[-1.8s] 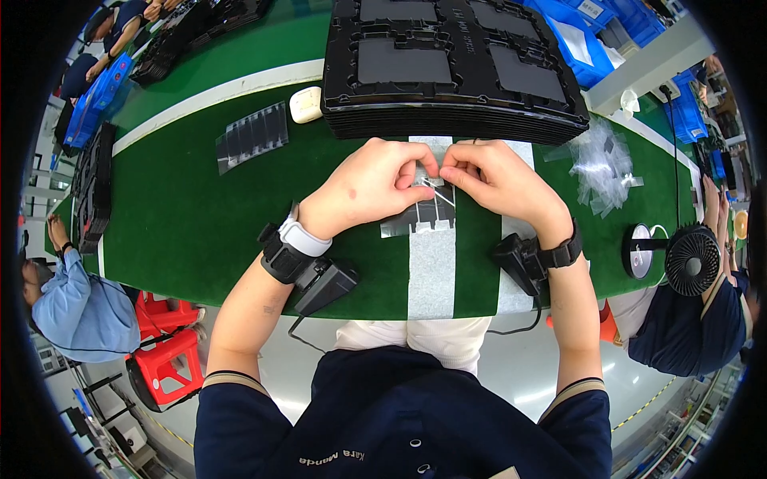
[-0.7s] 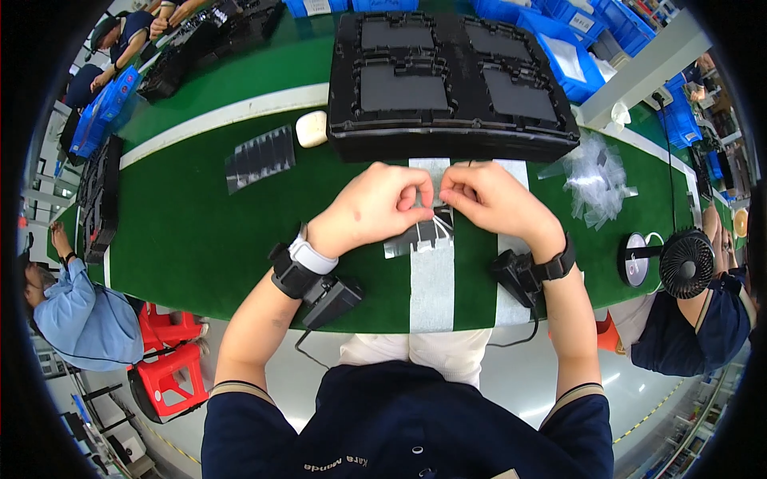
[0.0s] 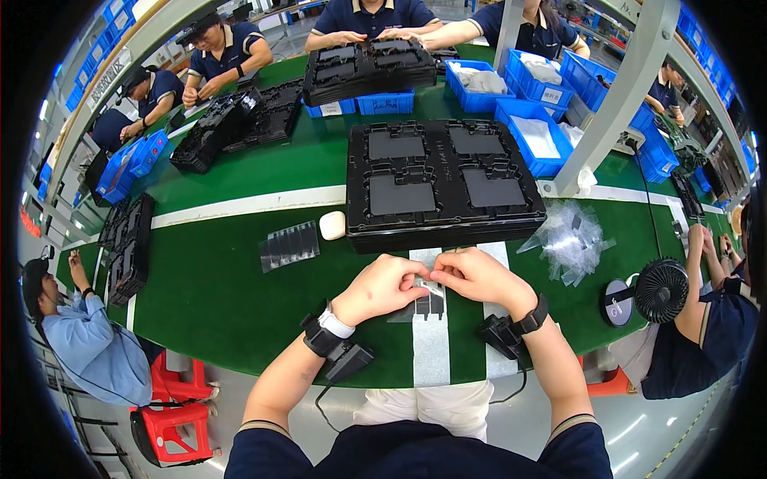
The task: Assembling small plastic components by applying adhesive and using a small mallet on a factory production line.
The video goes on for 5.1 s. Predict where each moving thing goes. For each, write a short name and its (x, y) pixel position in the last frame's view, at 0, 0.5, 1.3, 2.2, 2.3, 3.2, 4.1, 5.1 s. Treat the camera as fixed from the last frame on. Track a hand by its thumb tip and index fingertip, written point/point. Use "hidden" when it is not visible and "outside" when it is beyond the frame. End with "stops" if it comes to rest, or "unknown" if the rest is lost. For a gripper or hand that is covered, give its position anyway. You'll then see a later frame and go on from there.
left hand: (425, 292)/(429, 276) (395, 271)/(398, 265) (296, 196)/(263, 180) (292, 197)/(262, 172) (292, 191)/(261, 160) (298, 186)/(255, 190) (299, 259)/(282, 228) (307, 266)/(276, 238)

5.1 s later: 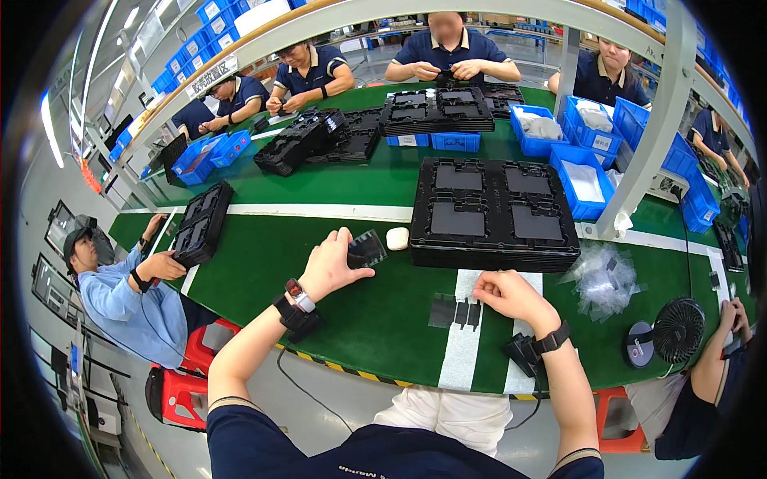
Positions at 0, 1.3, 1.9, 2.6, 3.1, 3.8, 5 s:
left hand: (367, 271)/(345, 241) (367, 264)/(362, 253) (350, 267)/(349, 251) (356, 264)/(356, 247) (396, 264)/(398, 256) (443, 299)/(438, 308) (441, 295)/(439, 304)

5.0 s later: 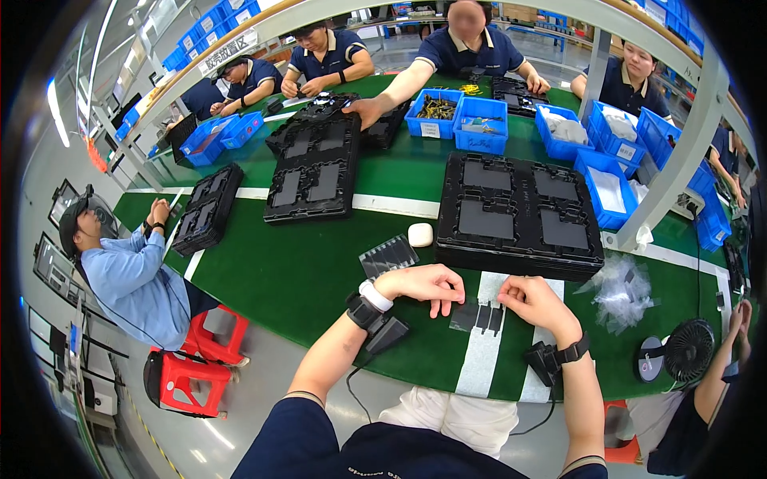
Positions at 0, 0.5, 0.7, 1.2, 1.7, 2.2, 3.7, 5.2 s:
short stack of black plastic trays: (314, 170) (305, 191) (305, 201) (302, 201) (301, 203) (298, 197) (312, 210) (312, 210)
flat dark gray rectangular panel: (564, 230) (564, 230) (564, 230) (564, 230) (564, 230) (564, 230) (564, 230) (499, 286)
left hand: (461, 297)/(457, 305) (323, 220)/(312, 210) (330, 238)/(309, 224) (280, 255)/(260, 237) (263, 234)/(253, 254) (247, 205)/(244, 201) (443, 227)/(434, 200) (485, 287)/(491, 270)

